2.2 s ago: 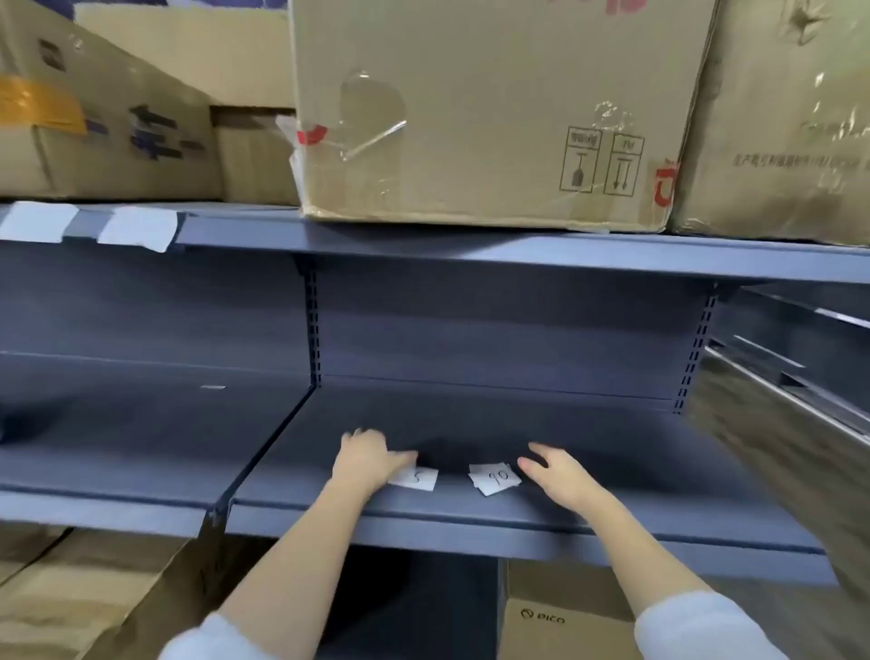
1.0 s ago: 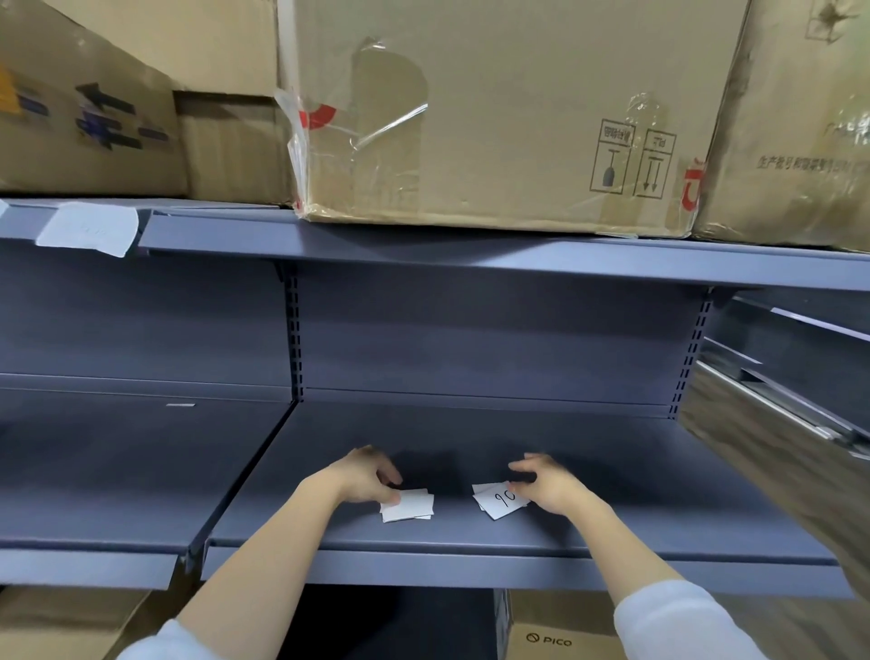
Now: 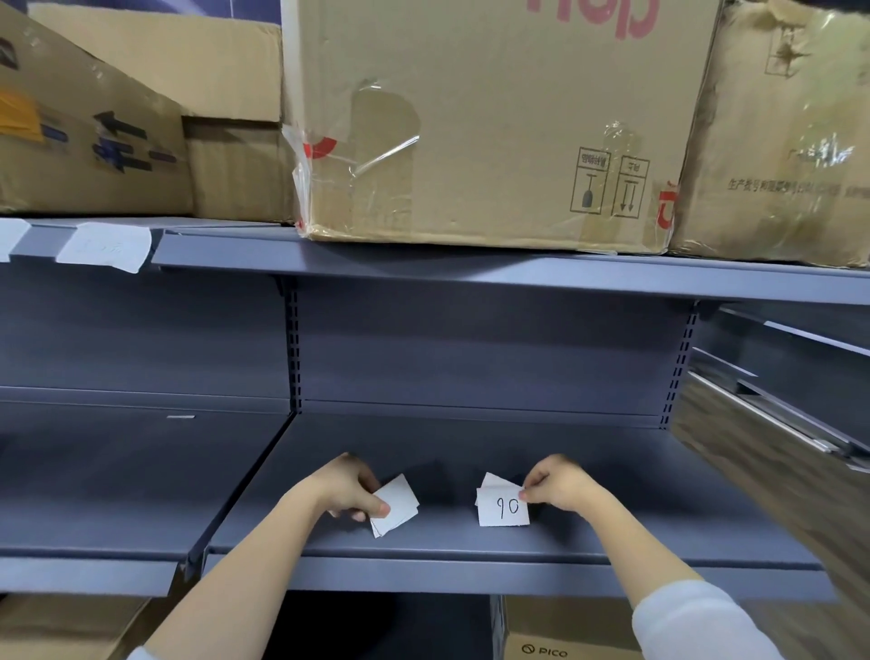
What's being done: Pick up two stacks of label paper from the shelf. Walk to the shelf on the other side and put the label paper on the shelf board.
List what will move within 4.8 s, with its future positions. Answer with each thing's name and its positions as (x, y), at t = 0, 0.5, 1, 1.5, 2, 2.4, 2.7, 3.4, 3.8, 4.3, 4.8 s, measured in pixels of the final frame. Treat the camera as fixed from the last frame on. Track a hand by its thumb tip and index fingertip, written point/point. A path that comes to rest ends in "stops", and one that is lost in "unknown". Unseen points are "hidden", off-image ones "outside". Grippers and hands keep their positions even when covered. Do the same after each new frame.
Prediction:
stack of white paper labels (with 05): (394, 505) (434, 491) (557, 478) outside hidden hidden hidden hidden hidden hidden hidden
stack of white paper labels (with 06): (502, 502) (530, 490) (657, 492) outside hidden hidden hidden hidden hidden hidden hidden
left hand: (380, 511)/(373, 513) (420, 506)/(421, 508) (544, 495)/(543, 507) outside unknown
right hand: (518, 494)/(520, 499) (557, 494)/(551, 492) (692, 522)/(692, 544) unknown

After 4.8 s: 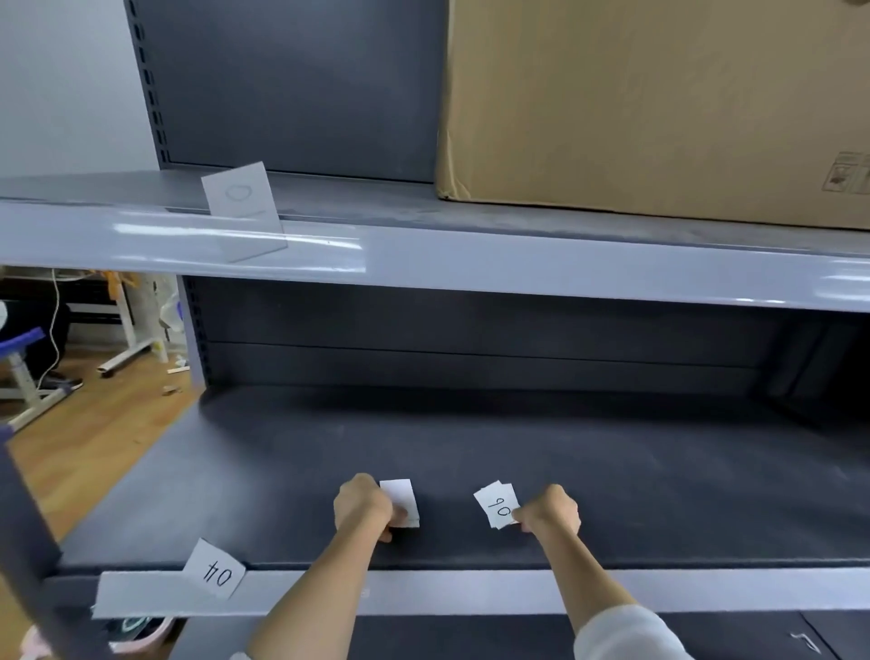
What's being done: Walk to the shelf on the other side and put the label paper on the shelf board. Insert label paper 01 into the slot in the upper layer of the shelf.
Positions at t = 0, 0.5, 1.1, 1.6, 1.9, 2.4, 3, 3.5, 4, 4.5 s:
white paper label 01: (245, 211) (245, 211) (245, 211) (245, 211) (245, 211) (245, 211) (248, 213) (197, 215) (198, 233) (199, 231)
left hand: (392, 508)/(379, 501) (364, 504)/(370, 503) (339, 508)/(346, 518) (157, 553)/(152, 577) (70, 343)/(49, 362) (132, 218)/(139, 206) (139, 221)/(146, 205) (143, 213)/(115, 215) (144, 215)/(115, 214) (141, 210)/(144, 214)
right hand: (522, 517)/(524, 515) (520, 512)/(532, 509) (497, 509)/(492, 529) (416, 582)/(402, 610) (365, 392)/(347, 407) (318, 182)/(313, 208) (270, 195)/(275, 216) (211, 178)/(205, 195) (196, 195)/(196, 213) (204, 188)/(210, 205)

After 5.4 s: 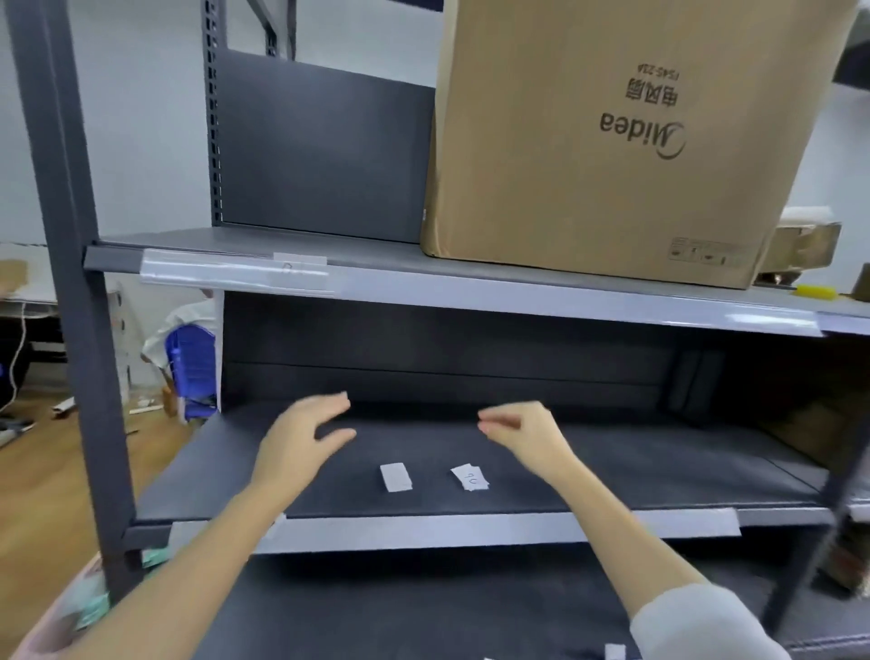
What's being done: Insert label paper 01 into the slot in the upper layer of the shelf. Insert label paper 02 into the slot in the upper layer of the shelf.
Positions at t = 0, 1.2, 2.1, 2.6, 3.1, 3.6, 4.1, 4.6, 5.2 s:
stack of white paper labels (with 06): (470, 478) (470, 478) (470, 478) (470, 478) (470, 478) (470, 478) (470, 474) (455, 461) (432, 465)
white paper label 03: hidden hidden (397, 433) (393, 448) (384, 467) stops
left hand: (351, 433)/(349, 399) (396, 476)/(392, 457) (377, 430)/(388, 433) (369, 455)/(373, 463) (367, 475)/(370, 482) (440, 453)/(434, 455) (447, 450)/(459, 446) (408, 443)/(420, 441) (394, 439)/(404, 439)
right hand: (481, 424)/(476, 412) (441, 453)/(438, 448) (410, 445)/(406, 447) (411, 451)/(410, 455) (404, 467)/(401, 475) (468, 444)/(469, 451) (482, 482)/(504, 489) (472, 458)/(474, 469) (473, 469)/(465, 455)

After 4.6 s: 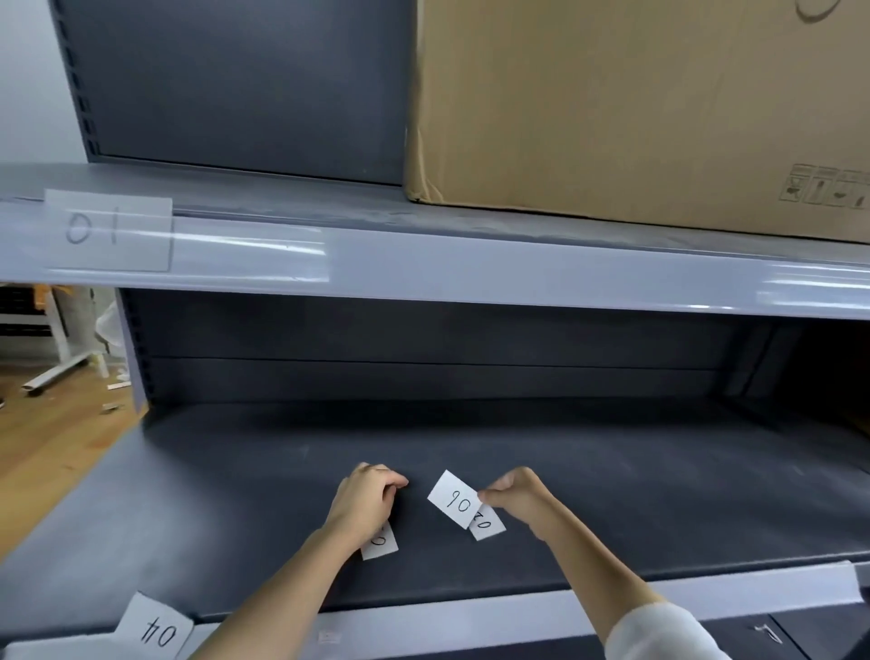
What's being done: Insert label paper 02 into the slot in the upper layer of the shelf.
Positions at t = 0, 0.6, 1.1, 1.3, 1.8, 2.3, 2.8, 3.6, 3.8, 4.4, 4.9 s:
stack of white paper labels (with 06): (455, 499) (426, 507) stops
white paper label 02: (485, 523) (485, 523) (483, 526) (484, 525) (485, 514) (659, 608) (710, 326) (627, 204) (610, 223) (615, 262) (616, 272)
left hand: (389, 475)/(407, 469) (370, 471)/(385, 466) (360, 476)/(374, 470) (357, 476)/(372, 470) (382, 499)/(399, 493) (494, 627)/(511, 610) (550, 345)/(567, 329) (539, 236)/(542, 253) (535, 239)/(543, 256) (533, 238)/(540, 251) (538, 237)/(540, 249)
right hand: (480, 495)/(482, 509) (480, 507)/(469, 482) (477, 517)/(488, 516) (485, 504)/(493, 502) (505, 510)/(511, 522) (686, 600)/(727, 638) (752, 313)/(735, 294) (649, 189)/(654, 188) (636, 207)/(634, 210) (637, 230)/(638, 244) (635, 242)/(656, 255)

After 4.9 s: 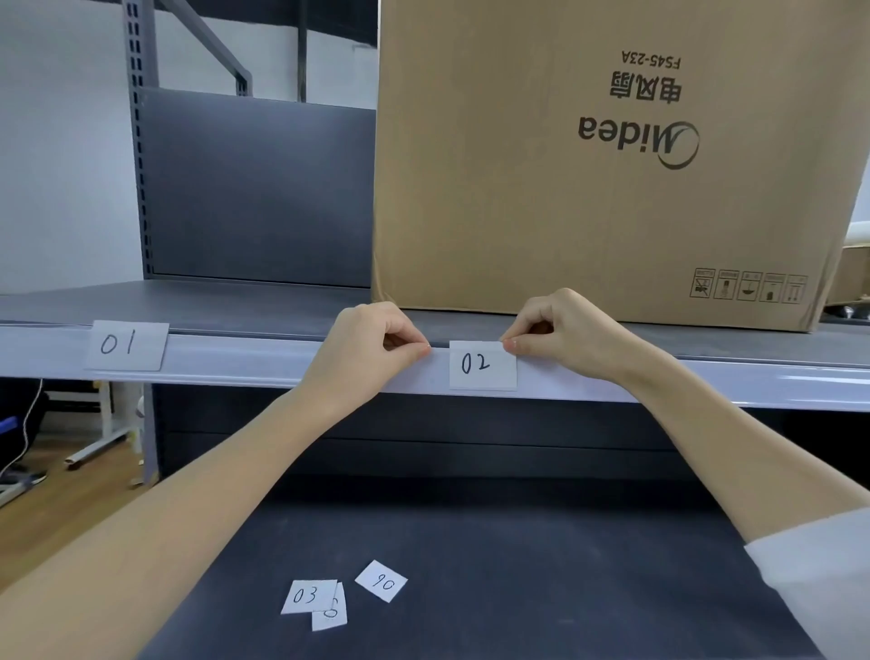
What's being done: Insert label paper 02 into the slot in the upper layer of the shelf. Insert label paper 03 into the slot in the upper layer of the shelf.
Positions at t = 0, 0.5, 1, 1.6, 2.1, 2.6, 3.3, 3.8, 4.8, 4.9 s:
white paper label 03: (309, 596) (309, 596) (309, 596) (309, 596) (309, 596) (304, 594) (298, 588) (325, 571) outside outside
left hand: (424, 340)/(428, 349) (398, 329)/(400, 329) (266, 650)/(272, 659) (218, 656)/outside (255, 592)/(252, 590) (246, 592)/(243, 591) (239, 595)/(236, 591) (265, 612)/(263, 613) outside outside
right hand: (501, 343)/(506, 353) (520, 337)/(518, 328) (476, 609)/(465, 619) (381, 637)/outside (330, 597)/(339, 597) (329, 597)/(330, 590) (319, 591)/(318, 591) (339, 588)/(337, 587) outside outside

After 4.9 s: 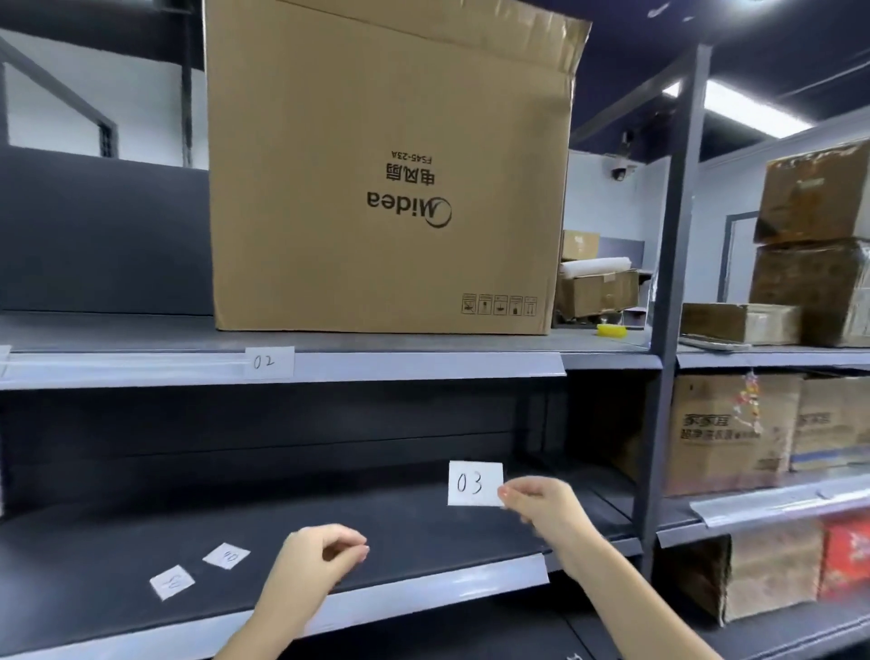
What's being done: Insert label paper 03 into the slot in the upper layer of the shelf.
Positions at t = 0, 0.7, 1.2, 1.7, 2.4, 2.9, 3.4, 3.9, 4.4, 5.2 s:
white paper label 03: (476, 483) (500, 330) (489, 336) (490, 339) (484, 339) (485, 342) (485, 349) (487, 354) (489, 357) (488, 362)
left hand: (363, 552)/(372, 555) (453, 348)/(454, 340) (450, 348)/(452, 350) stops
right hand: (497, 488)/(494, 494) (515, 332)/(516, 335) (503, 335)/(504, 342) (505, 338)/(502, 340) (498, 341)/(496, 343) (499, 342)/(495, 345) (497, 348)/(500, 353) stops

